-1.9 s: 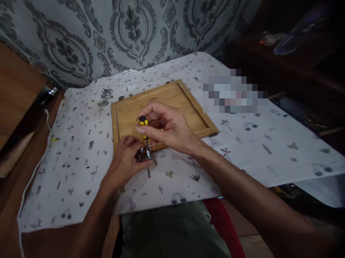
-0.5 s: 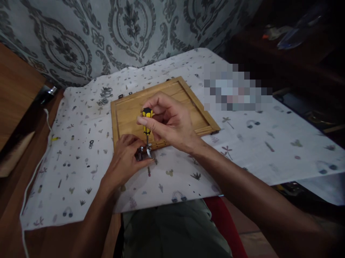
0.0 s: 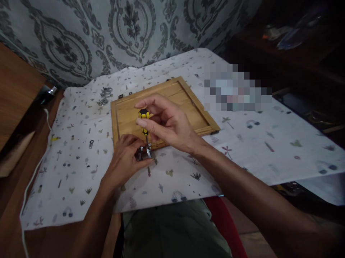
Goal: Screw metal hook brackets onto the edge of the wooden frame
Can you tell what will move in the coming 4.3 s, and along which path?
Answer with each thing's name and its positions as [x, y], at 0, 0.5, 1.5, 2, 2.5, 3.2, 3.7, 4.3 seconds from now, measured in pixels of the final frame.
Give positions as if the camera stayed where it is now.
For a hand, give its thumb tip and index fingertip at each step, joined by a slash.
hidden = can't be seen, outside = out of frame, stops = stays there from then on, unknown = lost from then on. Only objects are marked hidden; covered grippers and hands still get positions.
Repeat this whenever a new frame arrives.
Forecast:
right hand: [135, 121]/[133, 111] [130, 128]/[143, 120] [132, 120]/[136, 116] [134, 124]/[133, 116] [135, 123]/[138, 115] [135, 124]/[132, 112] [133, 124]/[135, 115] [131, 128]/[132, 118]

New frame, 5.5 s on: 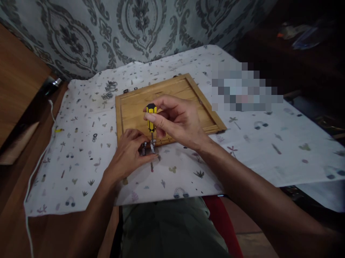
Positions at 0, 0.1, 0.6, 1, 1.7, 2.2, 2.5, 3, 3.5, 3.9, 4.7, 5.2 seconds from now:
right hand: [139, 118]/[150, 116] [138, 119]/[149, 117] [137, 123]/[149, 117] [137, 125]/[152, 120] [140, 123]/[145, 115] [139, 123]/[145, 116] [141, 123]/[142, 119] [145, 110]/[153, 108] [141, 113]/[151, 111] [138, 121]/[158, 116] [139, 119]/[142, 113] [139, 122]/[147, 115]

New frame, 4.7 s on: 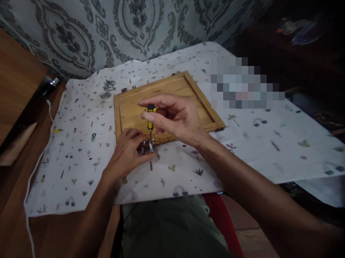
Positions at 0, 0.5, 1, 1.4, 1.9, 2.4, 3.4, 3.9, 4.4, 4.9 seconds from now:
right hand: [136, 118]/[139, 111] [136, 120]/[144, 114] [137, 114]/[150, 112] [135, 117]/[147, 115] [136, 120]/[147, 118] [139, 126]/[137, 119] [132, 138]/[153, 128] [135, 118]/[150, 115] [135, 122]/[154, 119] [135, 123]/[154, 120]

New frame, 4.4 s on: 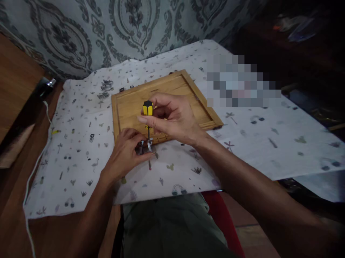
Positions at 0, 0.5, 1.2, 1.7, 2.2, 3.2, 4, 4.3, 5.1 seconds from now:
yellow and black screwdriver: [148, 120] [147, 122] [148, 124] [148, 125] [148, 126] [148, 126] [142, 126] stops
right hand: [131, 121]/[151, 118] [131, 123]/[151, 119] [131, 127]/[151, 119] [131, 129]/[151, 120] [131, 128]/[149, 124] [130, 130]/[150, 123] [131, 130]/[141, 122] [131, 130]/[136, 123] [133, 127]/[139, 119]

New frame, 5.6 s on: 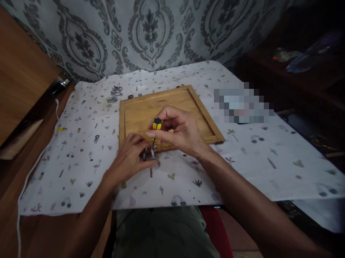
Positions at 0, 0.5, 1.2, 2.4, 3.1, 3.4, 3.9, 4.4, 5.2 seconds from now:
right hand: [142, 137]/[159, 127] [143, 134]/[151, 135] [142, 131]/[151, 135] [140, 140]/[156, 134] [145, 130]/[164, 131] [142, 133]/[160, 131] [143, 132]/[147, 129] [142, 138]/[157, 134] [141, 144]/[157, 135]

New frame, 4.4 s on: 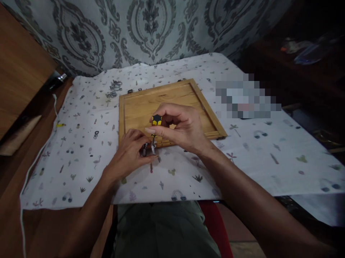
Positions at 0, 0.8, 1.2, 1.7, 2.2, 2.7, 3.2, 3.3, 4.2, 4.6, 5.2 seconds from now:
right hand: [142, 133]/[157, 129] [141, 139]/[157, 129] [142, 136]/[149, 125] [142, 137]/[155, 128] [141, 136]/[158, 127] [141, 135]/[154, 133] [141, 132]/[152, 130] [141, 129]/[151, 130] [144, 121]/[152, 122] [143, 123]/[151, 123] [139, 133]/[158, 130]

